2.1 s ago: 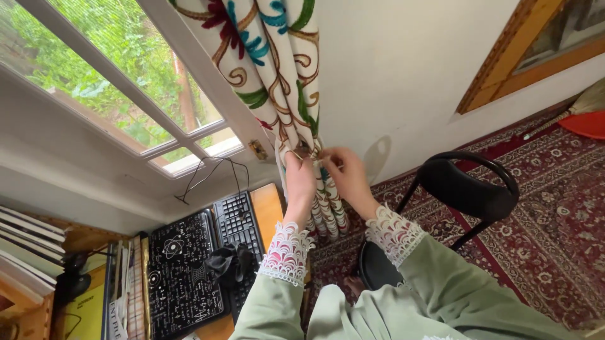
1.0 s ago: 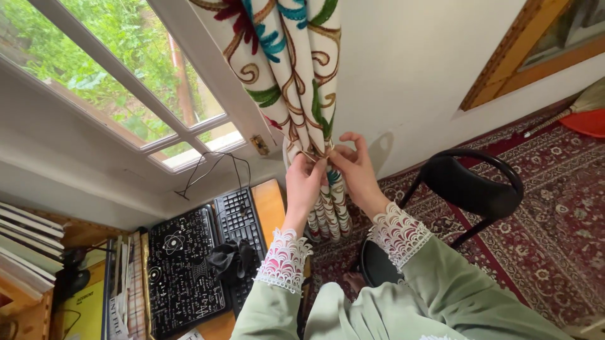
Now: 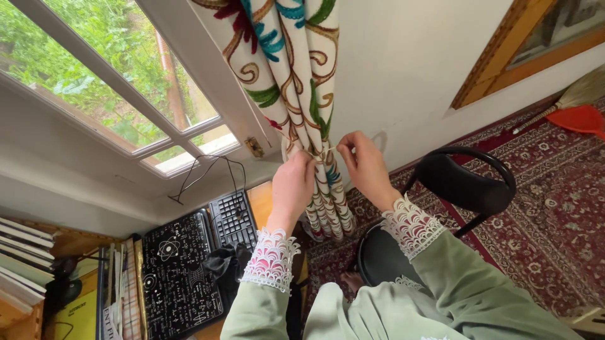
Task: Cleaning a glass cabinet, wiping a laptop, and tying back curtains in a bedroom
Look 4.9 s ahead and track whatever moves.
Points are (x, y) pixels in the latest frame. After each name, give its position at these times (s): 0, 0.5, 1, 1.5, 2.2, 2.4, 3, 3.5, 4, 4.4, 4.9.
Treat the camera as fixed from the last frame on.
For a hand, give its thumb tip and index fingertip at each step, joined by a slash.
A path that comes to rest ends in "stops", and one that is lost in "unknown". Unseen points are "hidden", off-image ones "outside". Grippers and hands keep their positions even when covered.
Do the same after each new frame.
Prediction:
cream floral embroidered curtain: (299, 99) (288, 93) (288, 96) (283, 93) (292, 96) (295, 97) (305, 104) (293, 103) (279, 100) stops
thin cream tie cord: (320, 153) (303, 143) (307, 144) (306, 141) (311, 144) (312, 143) (324, 155) (317, 146) (303, 141) stops
left hand: (316, 162)/(310, 166) (302, 156)/(300, 163) (309, 148)/(303, 149) (303, 151)/(294, 146) (302, 153)/(299, 153) (301, 156)/(296, 158) (322, 162)/(326, 157) (318, 149)/(317, 154) (301, 146)/(301, 147) (300, 151)/(300, 152) (301, 148)/(306, 146)
right hand: (342, 144)/(343, 146) (342, 135)/(340, 139) (317, 145)/(317, 139) (312, 146)/(313, 148) (323, 143)/(324, 143) (328, 139)/(332, 137) (332, 163)/(334, 158) (326, 143)/(321, 142) (315, 140)/(310, 138) (305, 139)/(308, 136) (306, 140)/(308, 132)

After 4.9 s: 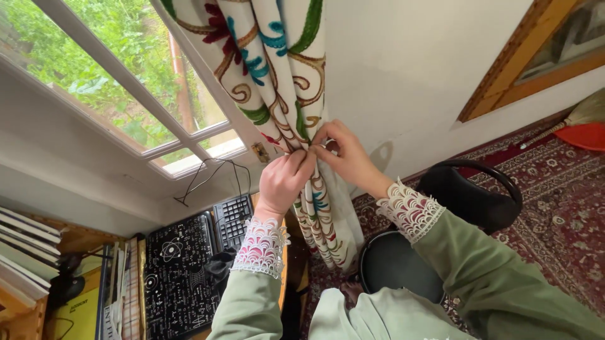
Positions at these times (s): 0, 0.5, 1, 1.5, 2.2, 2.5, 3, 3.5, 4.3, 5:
cream floral embroidered curtain: (284, 108) (284, 107) (289, 107) (293, 108) (296, 109) (297, 113) (300, 111) (305, 112) (302, 113) hidden
thin cream tie cord: (308, 147) (310, 148) (313, 154) (316, 154) (317, 156) (316, 158) (319, 157) (317, 156) (303, 122) hidden
left hand: (307, 155)/(312, 153) (309, 156)/(308, 154) (311, 158)/(309, 156) (314, 159)/(315, 154) (316, 162)/(313, 162) (305, 161)/(302, 166) (309, 160)/(302, 166) (306, 159)/(303, 164) (289, 210)/(274, 200) outside
right hand: (312, 147)/(314, 139) (312, 143)/(317, 135) (318, 166)/(321, 160) (320, 159)/(319, 159) (324, 157)/(325, 161) (329, 155)/(328, 160) (333, 157)/(334, 159) (338, 152)/(337, 154) (339, 186)/(340, 175) outside

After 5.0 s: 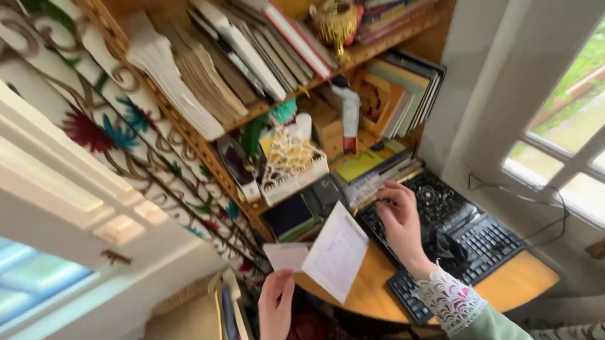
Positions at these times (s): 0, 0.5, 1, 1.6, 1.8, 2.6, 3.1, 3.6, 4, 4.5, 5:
cream floral embroidered curtain: (132, 146) (132, 146) (132, 146) (132, 146) (132, 146) (146, 161) (151, 158) (154, 174) (143, 177) (152, 180) (149, 175)
thin cream tie cord: hidden outside (309, 72) (241, 188) (224, 219) hidden hidden hidden hidden hidden (204, 200)
left hand: (291, 272)/(295, 268) (270, 254)/(276, 253) (254, 270)/(259, 264) (182, 209)/(118, 215) (172, 174)/(101, 176) (168, 190)/(177, 179) (175, 204)/(177, 182) (181, 229)/(187, 209) (176, 234)/(170, 212) (179, 235)/(171, 214) (158, 222)/(163, 232)
right hand: (382, 205)/(380, 198) (391, 6)/outside unknown

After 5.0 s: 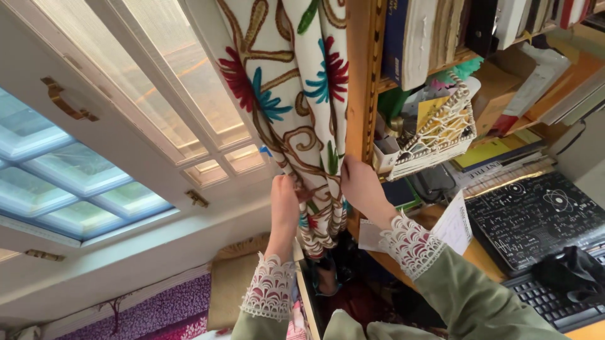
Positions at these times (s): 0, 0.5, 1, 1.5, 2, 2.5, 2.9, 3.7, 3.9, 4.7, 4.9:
cream floral embroidered curtain: (301, 123) (307, 125) (310, 126) (309, 127) (302, 130) (308, 124) (315, 122) (315, 117) (318, 118) stops
thin cream tie cord: (336, 161) (324, 182) (328, 191) (327, 191) (314, 190) (321, 185) (332, 188) (335, 178) (332, 177) stops
left hand: (292, 177)/(294, 188) (320, 186)/(330, 200) (332, 192)/(343, 199) (326, 190)/(334, 188) (319, 198)/(325, 195) (327, 197)/(329, 193) (331, 182)/(335, 187) (331, 178)/(331, 177) (333, 181)/(335, 181) (330, 185)/(331, 186) (329, 186)/(331, 187)
right hand: (341, 168)/(342, 171) (336, 192)/(335, 192) (345, 187)/(343, 180) (336, 199)/(333, 192) (330, 187)/(328, 185) (321, 176)/(329, 187) (339, 195)/(339, 189) (346, 178)/(351, 176) (340, 176)/(347, 175) (337, 179)/(352, 169) (337, 185)/(350, 170)

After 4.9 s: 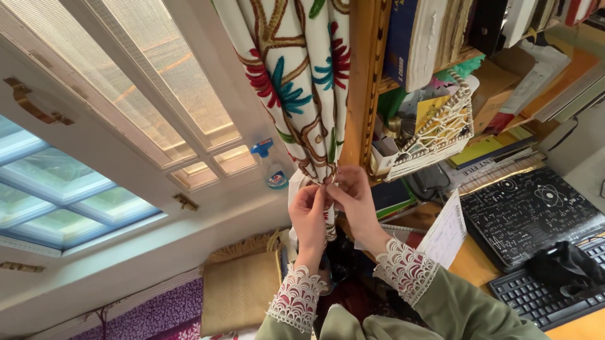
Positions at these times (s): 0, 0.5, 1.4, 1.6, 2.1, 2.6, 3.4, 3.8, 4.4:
cream floral embroidered curtain: (307, 121) (306, 121) (297, 120) (298, 119) (298, 117) (297, 118) (277, 114) (273, 99) (289, 119)
thin cream tie cord: (324, 182) (330, 184) (322, 180) (320, 177) (317, 173) (323, 181) (297, 170) (316, 165) (320, 174)
left hand: (323, 187)/(325, 188) (324, 188)/(326, 189) (313, 188)/(314, 190) (307, 186)/(307, 191) (300, 191)/(302, 193) (320, 192)/(322, 187) (299, 175)/(299, 179) (316, 175)/(312, 181) (314, 179)/(312, 181)
right hand: (331, 186)/(344, 170) (338, 184)/(338, 178) (332, 176)/(338, 183) (336, 168)/(337, 177) (343, 161)/(338, 166) (330, 193)/(332, 193) (301, 169)/(304, 170) (320, 160)/(321, 164) (336, 168)/(331, 156)

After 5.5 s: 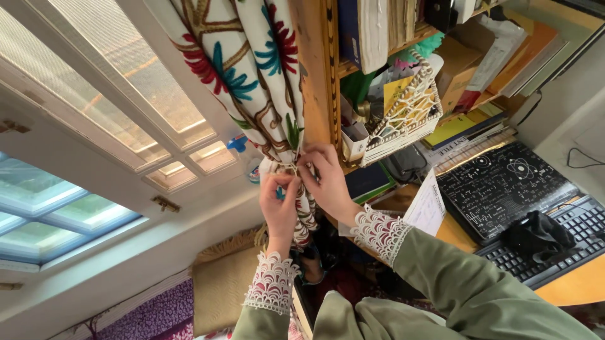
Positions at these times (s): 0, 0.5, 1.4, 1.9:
cream floral embroidered curtain: (265, 111) (271, 113) (256, 99) (228, 92)
thin cream tie cord: (291, 167) (295, 176) (269, 136) (269, 136)
left hand: (298, 177)/(292, 180) (290, 184)/(285, 191) (292, 164)/(244, 152) (267, 199)/(265, 192)
right hand: (301, 162)/(300, 162) (308, 164)/(307, 165) (331, 241)/(324, 241) (367, 243)/(358, 242)

